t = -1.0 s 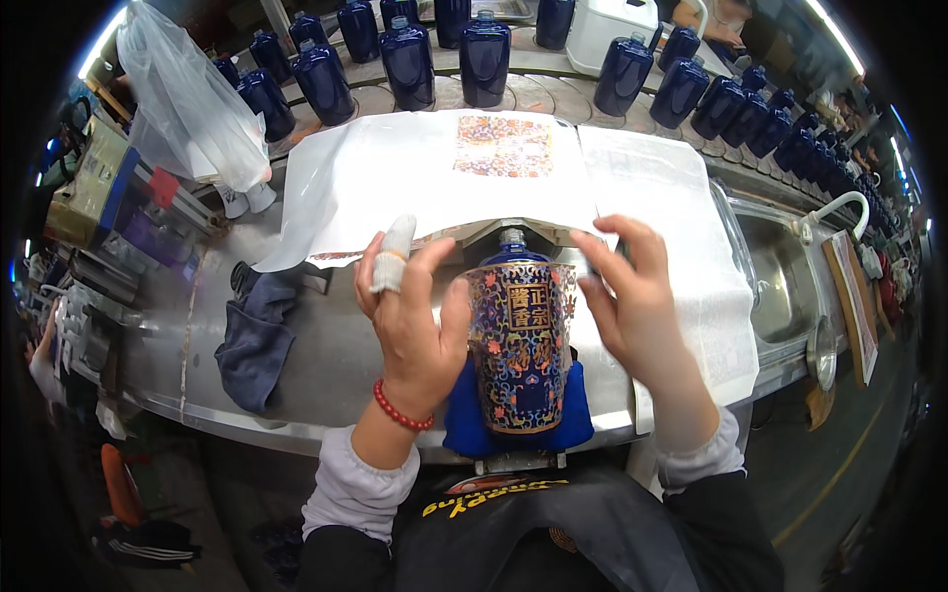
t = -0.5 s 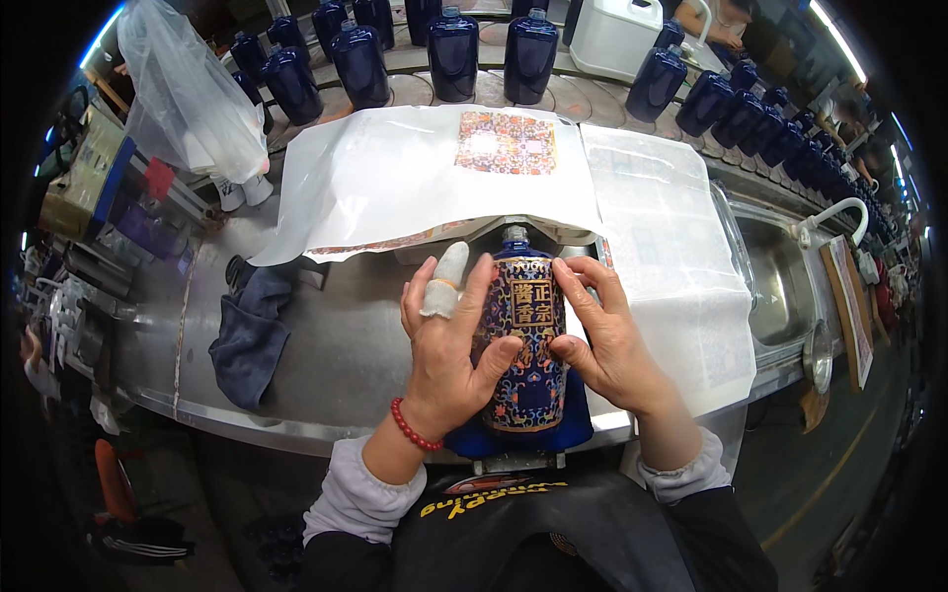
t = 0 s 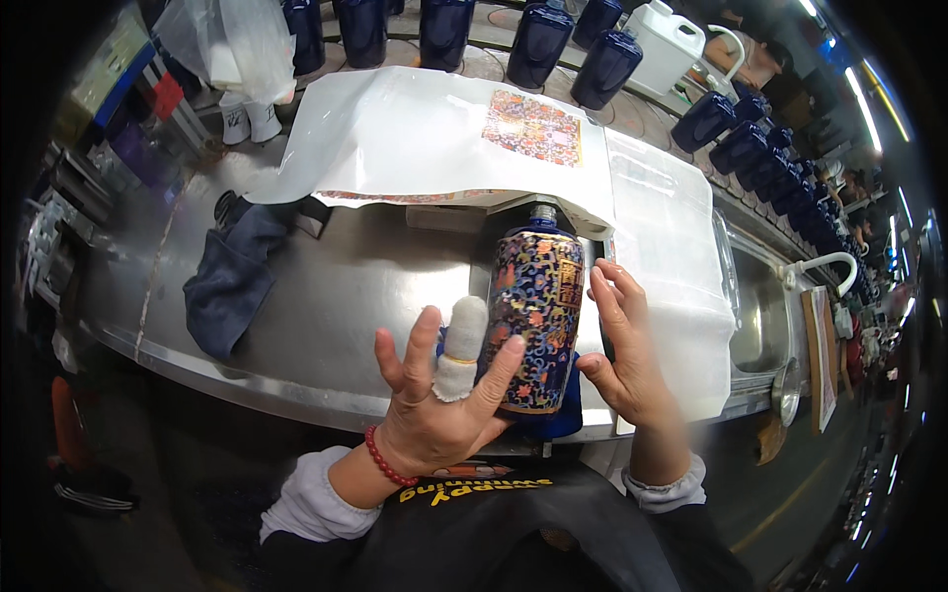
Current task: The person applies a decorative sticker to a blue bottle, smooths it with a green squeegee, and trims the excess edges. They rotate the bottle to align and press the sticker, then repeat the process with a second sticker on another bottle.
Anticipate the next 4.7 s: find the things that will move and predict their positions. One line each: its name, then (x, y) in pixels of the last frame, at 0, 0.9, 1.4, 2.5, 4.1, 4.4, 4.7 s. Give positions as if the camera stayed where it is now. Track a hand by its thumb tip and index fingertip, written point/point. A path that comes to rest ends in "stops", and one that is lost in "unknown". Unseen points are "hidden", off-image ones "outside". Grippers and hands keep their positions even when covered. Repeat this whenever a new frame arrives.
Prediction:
left hand: (516, 402)/(510, 347) (569, 371)/(536, 270) (581, 346)/(547, 244) (572, 378)/(538, 266) (491, 386)/(465, 296) (528, 403)/(476, 301) (534, 406)/(478, 301)
right hand: (569, 365)/(588, 270) (562, 347)/(580, 260) (562, 349)/(583, 260) (566, 359)/(583, 260) (572, 371)/(580, 275) (559, 377)/(574, 270) unknown

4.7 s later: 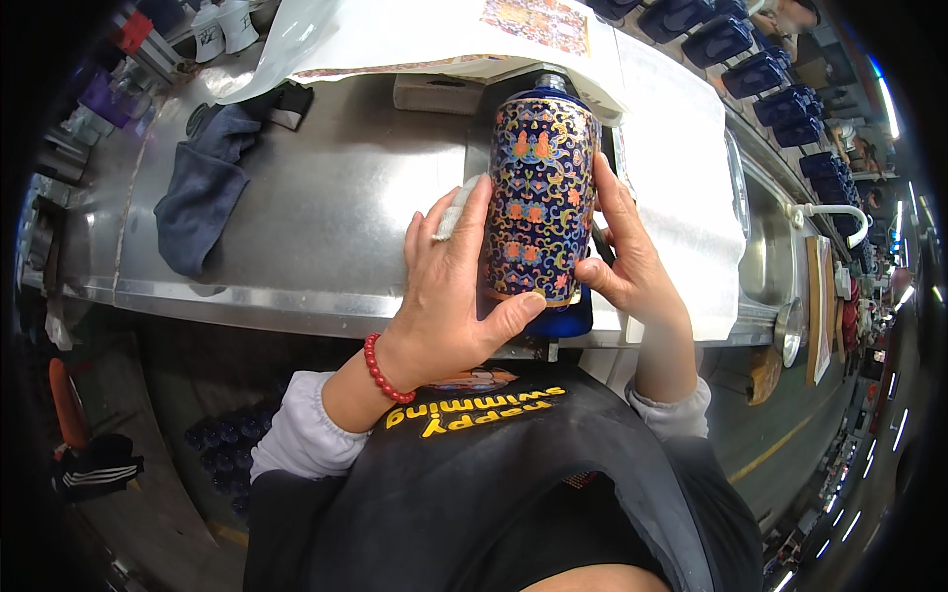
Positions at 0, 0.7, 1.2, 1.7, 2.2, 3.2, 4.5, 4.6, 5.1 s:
left hand: (543, 307)/(479, 184) (535, 297)/(478, 183) (531, 278)/(475, 181) (549, 335)/(508, 192) (559, 322)/(527, 168) (563, 265)/(533, 116) (534, 269)/(527, 141) (535, 273)/(528, 141) unknown

